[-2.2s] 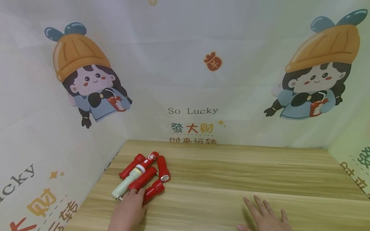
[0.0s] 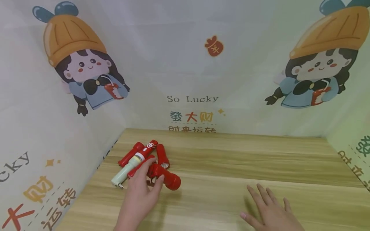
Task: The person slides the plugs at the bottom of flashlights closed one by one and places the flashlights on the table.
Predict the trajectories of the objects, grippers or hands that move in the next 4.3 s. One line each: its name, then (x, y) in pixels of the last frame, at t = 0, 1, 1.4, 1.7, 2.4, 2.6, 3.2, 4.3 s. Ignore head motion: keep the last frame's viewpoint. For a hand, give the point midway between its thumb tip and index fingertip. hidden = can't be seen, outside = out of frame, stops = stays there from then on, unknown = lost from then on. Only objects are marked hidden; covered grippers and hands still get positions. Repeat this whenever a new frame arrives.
red flashlight: (165, 176) (175, 190) (190, 196) (192, 200) (192, 202) (193, 202) (197, 205) (197, 204)
left hand: (159, 164) (181, 178) (196, 188) (199, 190) stops
right hand: (235, 193) (217, 192) (208, 202) (205, 204) (205, 210) (205, 210) (206, 206) (215, 200)

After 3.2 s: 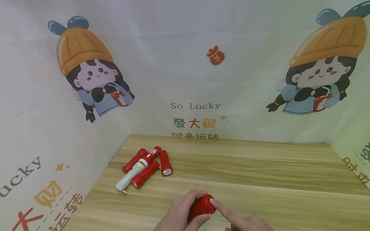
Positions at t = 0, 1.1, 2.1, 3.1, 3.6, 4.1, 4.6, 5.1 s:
red flashlight: (200, 209) (200, 209) (188, 205) (189, 161) stops
left hand: (204, 197) (203, 196) (189, 183) (187, 145) (187, 148) (188, 148) (188, 147) (184, 140)
right hand: (209, 211) (218, 205) (236, 207) (238, 203) (238, 206) (237, 207) (237, 205) (238, 200)

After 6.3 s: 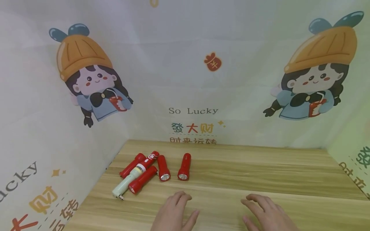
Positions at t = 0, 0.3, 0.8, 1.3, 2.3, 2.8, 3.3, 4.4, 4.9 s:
red flashlight: (143, 180) (143, 180) (143, 180) (143, 180) (145, 179) (143, 184) (142, 193) (176, 202) (196, 214)
left hand: (192, 198) (183, 195) (183, 197) (182, 196) (146, 174) (142, 178) (143, 188) (179, 186) (200, 201)
right hand: (233, 202) (232, 204) (233, 206) (233, 208) (209, 222) (202, 227) unknown

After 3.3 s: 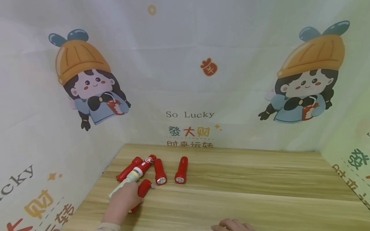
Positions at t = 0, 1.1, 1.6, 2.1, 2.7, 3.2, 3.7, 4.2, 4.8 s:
red flashlight: (139, 196) (173, 205) (192, 216) (201, 220) (203, 219) (210, 222) (206, 217) (192, 214) (193, 204)
left hand: (140, 191) (176, 189) (196, 203) (204, 207) (206, 207) (214, 211) (207, 206) (193, 198) (195, 183)

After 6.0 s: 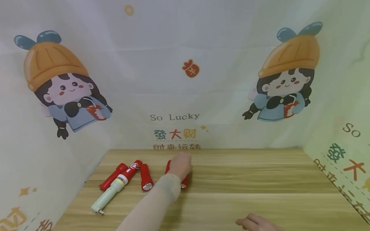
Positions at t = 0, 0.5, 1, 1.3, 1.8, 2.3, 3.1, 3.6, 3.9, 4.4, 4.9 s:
left hand: (183, 162) (182, 163) (184, 165) (178, 169) (172, 187) (170, 193) (167, 196) (134, 194) (105, 192) (100, 197) (103, 199)
right hand: (226, 225) (227, 223) (228, 210) (227, 202) (228, 198) (229, 200) (226, 203) (214, 209) (205, 219) outside outside

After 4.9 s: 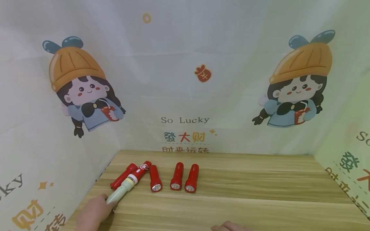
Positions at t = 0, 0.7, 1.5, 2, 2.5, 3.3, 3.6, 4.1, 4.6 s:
pale green flashlight: (120, 193) (115, 194) (112, 173) (124, 180) (158, 193) (196, 215) (197, 218) (197, 219) (199, 221)
left hand: (113, 197) (111, 199) (106, 164) (124, 162) (162, 180) (197, 206) (198, 208) (199, 210) (203, 214)
right hand: outside outside outside (213, 224) (215, 217) (208, 229) outside outside outside

